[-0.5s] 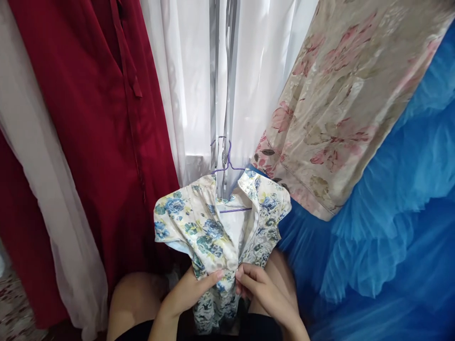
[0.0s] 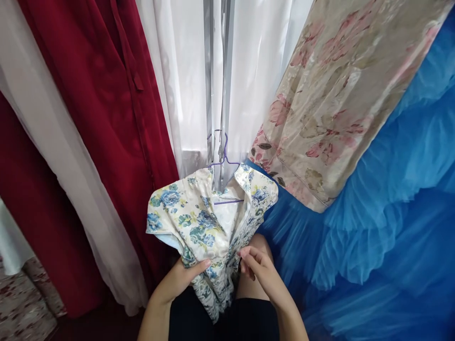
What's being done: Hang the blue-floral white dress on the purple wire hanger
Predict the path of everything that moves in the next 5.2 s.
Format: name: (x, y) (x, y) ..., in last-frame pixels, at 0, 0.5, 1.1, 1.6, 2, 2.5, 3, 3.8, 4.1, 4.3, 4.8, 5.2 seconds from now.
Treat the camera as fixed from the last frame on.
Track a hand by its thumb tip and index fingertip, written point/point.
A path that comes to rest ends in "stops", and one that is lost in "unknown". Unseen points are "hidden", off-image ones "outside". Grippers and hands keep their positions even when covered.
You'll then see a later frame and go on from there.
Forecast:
blue-floral white dress: (212, 237) (209, 240) (221, 231) (208, 230) (218, 249) (216, 235) (235, 236) (248, 303) (259, 298) (233, 270) (202, 245) (198, 244)
left hand: (212, 261)/(212, 246) (177, 239)/(170, 234) (224, 260)/(223, 264) (227, 290)/(235, 290) (216, 195)/(222, 183) (177, 164)/(177, 169) (200, 223)/(198, 228) unknown
right hand: (239, 252)/(240, 261) (233, 251)/(239, 263) (221, 256)/(224, 268) (229, 182)/(229, 188) (230, 189)/(230, 194) (224, 210)/(230, 218) (260, 229)/(259, 236) (257, 273)/(244, 270) (276, 275)/(281, 282) (255, 234)/(261, 238) (229, 200)/(232, 202) (226, 206)/(228, 210)

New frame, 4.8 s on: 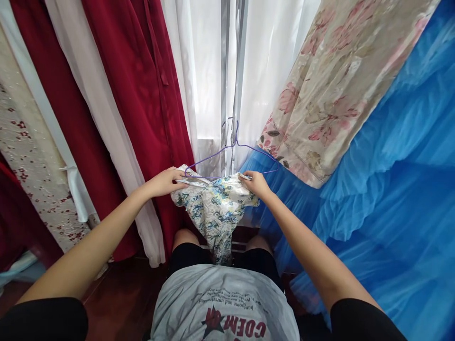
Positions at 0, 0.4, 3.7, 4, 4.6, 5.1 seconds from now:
blue-floral white dress: (217, 208) (214, 205) (214, 203) (216, 199) stops
left hand: (189, 187)/(189, 185) (211, 161)/(211, 160) (210, 203)/(216, 199) (216, 209)/(212, 198) (234, 209)/(241, 205) (236, 197)/(242, 196)
right hand: (239, 176)/(241, 179) (237, 180)/(238, 185) (228, 201)/(231, 208) (227, 198)/(230, 209) (233, 205)/(237, 216) (232, 207)/(238, 212)

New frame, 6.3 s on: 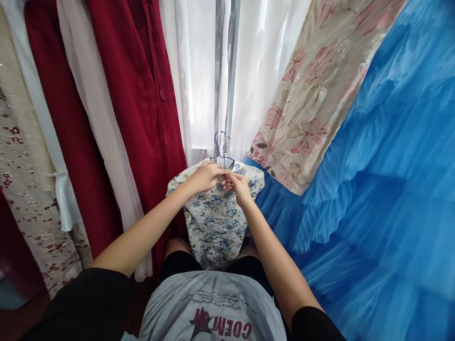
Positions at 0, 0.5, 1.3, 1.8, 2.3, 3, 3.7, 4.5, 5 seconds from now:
blue-floral white dress: (215, 210) (215, 206) (235, 235) (253, 252) (243, 219) (220, 217) (217, 209) (213, 210) (162, 245)
purple wire hanger: (218, 159) (218, 159) (218, 159) (218, 159) (218, 159) (218, 159) (218, 159) (190, 154) (195, 166)
left hand: (220, 174)/(233, 175) (201, 148)/(204, 142) (246, 205)/(247, 208) (241, 271)/(246, 260) (237, 228)/(238, 214) (178, 197)/(184, 196) (194, 158)/(197, 155) (188, 149)/(180, 161) (218, 140)/(224, 155)
right hand: (226, 174)/(224, 179) (227, 183)/(226, 190) (248, 230)/(249, 227) (264, 217)/(264, 220) unknown

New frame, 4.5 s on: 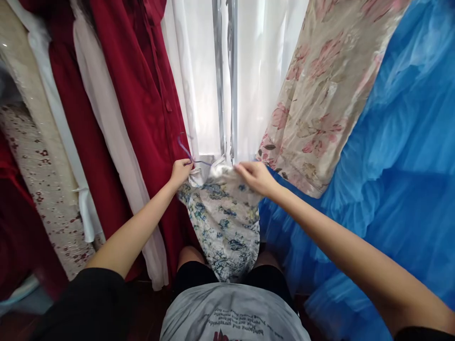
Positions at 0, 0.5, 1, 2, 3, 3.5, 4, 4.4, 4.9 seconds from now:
blue-floral white dress: (224, 218) (175, 257) (230, 208) (225, 225) (230, 211) (234, 219) (237, 210) (258, 222) (242, 255)
purple wire hanger: (198, 164) (193, 187) (242, 156) (236, 173) stops
left hand: (196, 157)/(189, 169) (224, 147)/(231, 162) (193, 192)/(204, 191) (212, 246)/(210, 240) (237, 249)/(237, 252) (237, 173)/(239, 175) unknown
right hand: (237, 167)/(247, 180) (230, 208)/(230, 167) (265, 179)/(269, 160) (236, 229)/(237, 238) (237, 167)/(238, 171) (239, 177)/(243, 182) (231, 199)/(236, 205) (285, 217)/(283, 225) (251, 218)/(242, 232)

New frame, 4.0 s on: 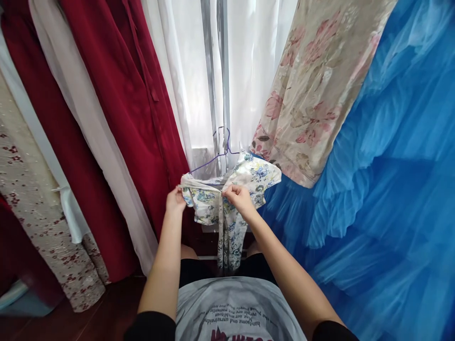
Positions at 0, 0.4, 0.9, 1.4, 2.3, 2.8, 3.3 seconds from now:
blue-floral white dress: (231, 204) (253, 214) (237, 248) (235, 234) (217, 213) (235, 208) (227, 209)
right hand: (225, 192)/(230, 198) (279, 208)/(277, 216) (246, 211)/(237, 225) (262, 210)/(267, 208) (245, 181)/(244, 179) (264, 168)/(260, 172) (265, 164)/(254, 173)

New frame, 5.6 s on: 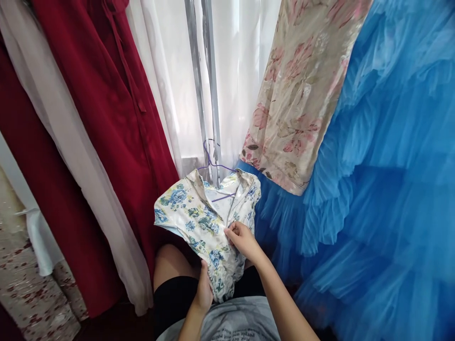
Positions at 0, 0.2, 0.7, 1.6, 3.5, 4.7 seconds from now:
blue-floral white dress: (212, 232) (213, 230) (212, 231) (214, 221) (233, 254) (248, 236)
left hand: (208, 257)/(222, 246) (230, 267)/(224, 250) (203, 250)/(193, 248) (230, 249)/(228, 255) (221, 224)/(223, 207) (226, 236)/(221, 225)
right hand: (226, 229)/(230, 234) (229, 231)/(232, 235) (236, 228)/(239, 237) (222, 178)/(222, 184) (237, 219)/(232, 234) (271, 207)/(268, 206)

